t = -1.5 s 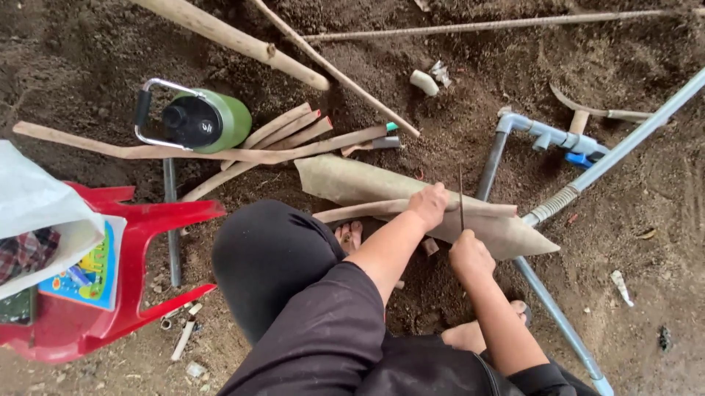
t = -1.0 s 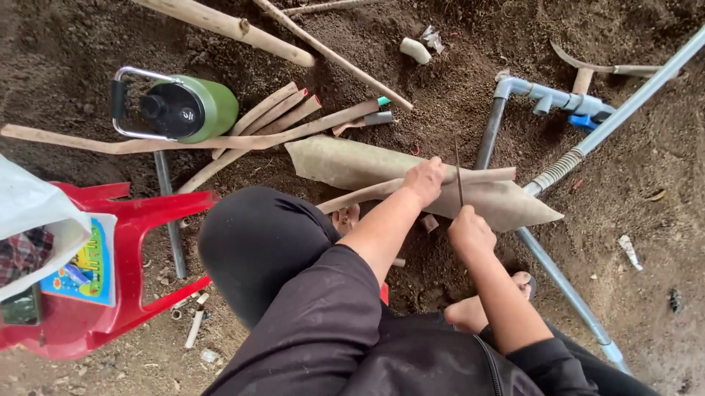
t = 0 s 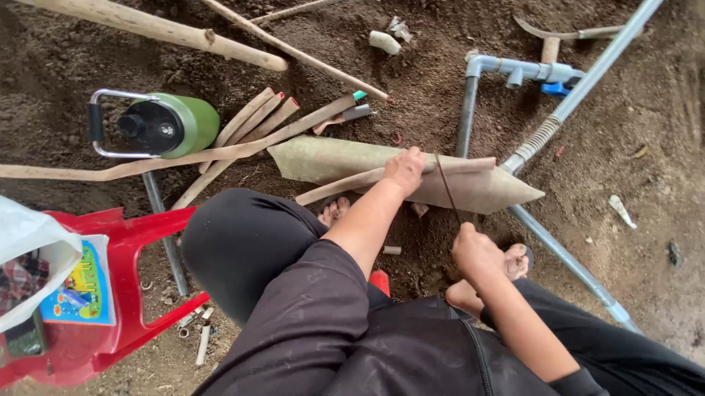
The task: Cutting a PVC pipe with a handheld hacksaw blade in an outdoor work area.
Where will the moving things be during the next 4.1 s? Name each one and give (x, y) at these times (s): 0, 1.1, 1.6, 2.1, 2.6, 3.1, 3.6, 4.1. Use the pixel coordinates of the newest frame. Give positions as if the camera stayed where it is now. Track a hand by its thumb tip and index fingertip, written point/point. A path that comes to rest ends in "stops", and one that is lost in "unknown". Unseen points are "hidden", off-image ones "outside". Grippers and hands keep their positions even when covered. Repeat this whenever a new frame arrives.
hacksaw blade: (447, 189) (441, 172) (443, 169) (442, 171) (444, 189) (449, 186) (441, 184) (444, 192)
left hand: (423, 179)/(421, 165) (418, 164)/(413, 163) (417, 168)/(414, 169) (417, 160)/(414, 160) (409, 161)/(404, 158) (409, 162)/(407, 158) (410, 161)/(407, 159) (409, 168)/(405, 160)
right hand: (463, 238)/(466, 242) (448, 214)/(448, 213) (449, 218)/(451, 214) (449, 216)/(449, 214) (453, 236)/(453, 234) (457, 230)/(456, 228) (450, 227)/(450, 226) (450, 232)/(453, 237)

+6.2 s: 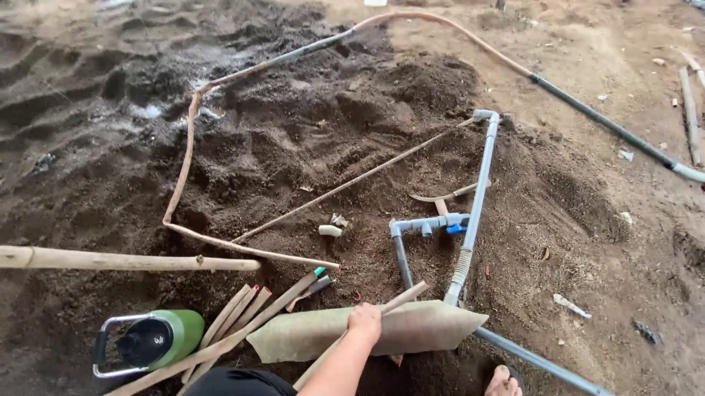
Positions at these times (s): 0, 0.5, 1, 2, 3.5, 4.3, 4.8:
dirty tan PVC pipe: (359, 326) (363, 327) (359, 338) (359, 335) (373, 337) stops
left hand: (371, 317)/(368, 315) (373, 317)/(370, 315) (374, 326)/(372, 324) (376, 326)/(371, 321) (386, 325)/(386, 327) stops

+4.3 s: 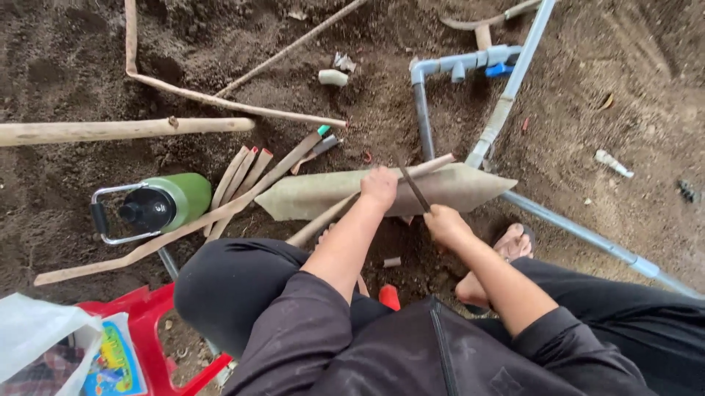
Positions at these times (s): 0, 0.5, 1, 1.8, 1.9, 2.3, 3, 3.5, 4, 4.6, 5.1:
dirty tan PVC pipe: (370, 189) (371, 191) (367, 192) (385, 191) (384, 193) (385, 192) (386, 196) (389, 194) (388, 193) (388, 193) (389, 187)
hacksaw blade: (415, 190) (405, 173) (413, 188) (412, 174) (417, 187) (416, 181) (415, 181) (430, 165) (416, 180) (418, 184) (426, 189)
right hand: (426, 217)/(430, 226) (416, 212)/(422, 213) (420, 213)/(426, 217) (426, 214)/(433, 218) (430, 224)/(438, 229) (427, 219)/(435, 225) (427, 219)/(435, 223) (429, 203)/(435, 211) (431, 217)/(439, 224) (435, 223)/(443, 229) (446, 229)/(452, 240)

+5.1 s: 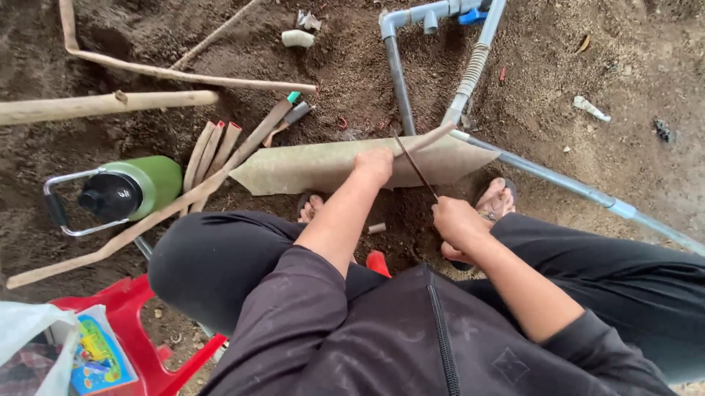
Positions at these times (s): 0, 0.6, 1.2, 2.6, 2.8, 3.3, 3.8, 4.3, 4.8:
dirty tan PVC pipe: (377, 166) (372, 165) (358, 172) (359, 174) (355, 176) (342, 179) (338, 181) (336, 182) (343, 183)
hacksaw blade: (415, 167) (410, 165) (408, 164) (397, 144) (404, 166) (404, 180) (399, 174) (392, 168) (393, 169)
left hand: (384, 161)/(384, 162) (386, 171)/(381, 156) (385, 158)/(381, 152) (389, 161)/(386, 161) (388, 164)/(382, 160) (379, 166)/(377, 164) (377, 165)/(379, 164) (374, 173)/(367, 163) (376, 171)/(380, 168)
right hand: (437, 207)/(443, 217) (429, 202)/(436, 210) (427, 202)/(432, 210) (417, 191)/(418, 193) (423, 206)/(426, 208) (419, 215)/(422, 217) (417, 209)/(417, 209) (409, 200)/(409, 203) (405, 200)/(408, 202)

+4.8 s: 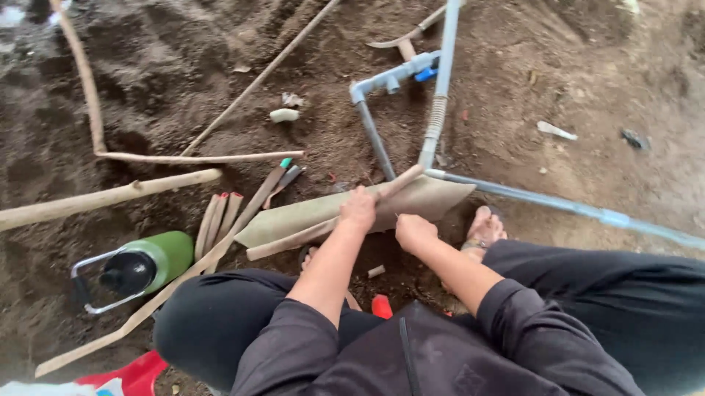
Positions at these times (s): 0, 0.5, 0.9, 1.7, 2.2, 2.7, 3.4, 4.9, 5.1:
dirty tan PVC pipe: (340, 220) (333, 224) (329, 225) (334, 215) (342, 219) (357, 207) (353, 215) (352, 210) (351, 209)
hacksaw blade: (384, 201) (385, 208) (378, 212) (384, 202) (400, 208) (399, 179) (389, 192) (398, 195) (391, 184)
left hand: (370, 205)/(374, 202) (371, 205)/(374, 201) (369, 209)/(362, 204) (365, 209)/(359, 203) (374, 198)/(377, 197) (387, 197)/(379, 190) (378, 196)/(378, 199) (383, 182)/(382, 190) (379, 182)/(379, 188)
right hand: (400, 230)/(404, 231) (406, 238)/(407, 236) (401, 239)/(402, 239) (406, 242)/(408, 246) (426, 238)/(426, 244) (420, 210)/(430, 212) (413, 221)/(422, 224) (422, 226)/(427, 227) (413, 209)/(416, 207)

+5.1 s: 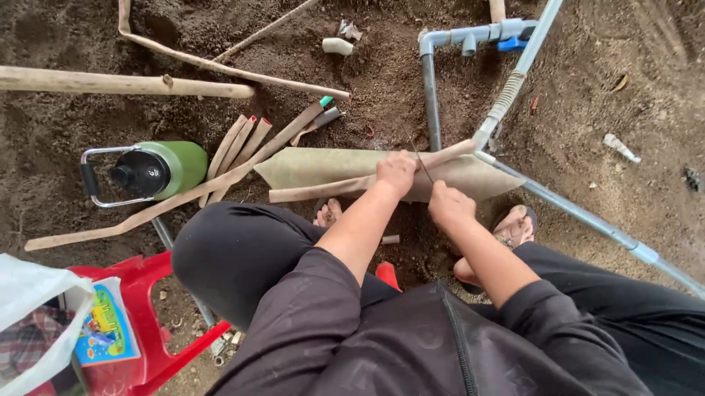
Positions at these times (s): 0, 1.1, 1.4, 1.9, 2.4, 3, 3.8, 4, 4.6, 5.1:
hacksaw blade: (423, 165) (435, 140) (434, 155) (424, 165) (421, 153) (425, 170) (422, 156) (429, 175) (418, 165) (420, 172)
left hand: (412, 161)/(408, 166) (411, 168)/(411, 173) (406, 168)/(404, 169) (403, 165)/(402, 165) (409, 163)/(409, 166) (408, 162)/(406, 158) (405, 167)/(406, 166) (405, 168)/(406, 168) (395, 165)/(394, 161) (398, 176)/(399, 173)
right hand: (439, 196)/(442, 195) (438, 178)/(442, 184) (444, 193)/(451, 202) (439, 199)/(445, 204) (436, 192)/(439, 193) (442, 208)/(448, 210) (433, 199)/(436, 200) (445, 226)/(447, 227) (434, 209)/(439, 206) (443, 210)/(444, 211)

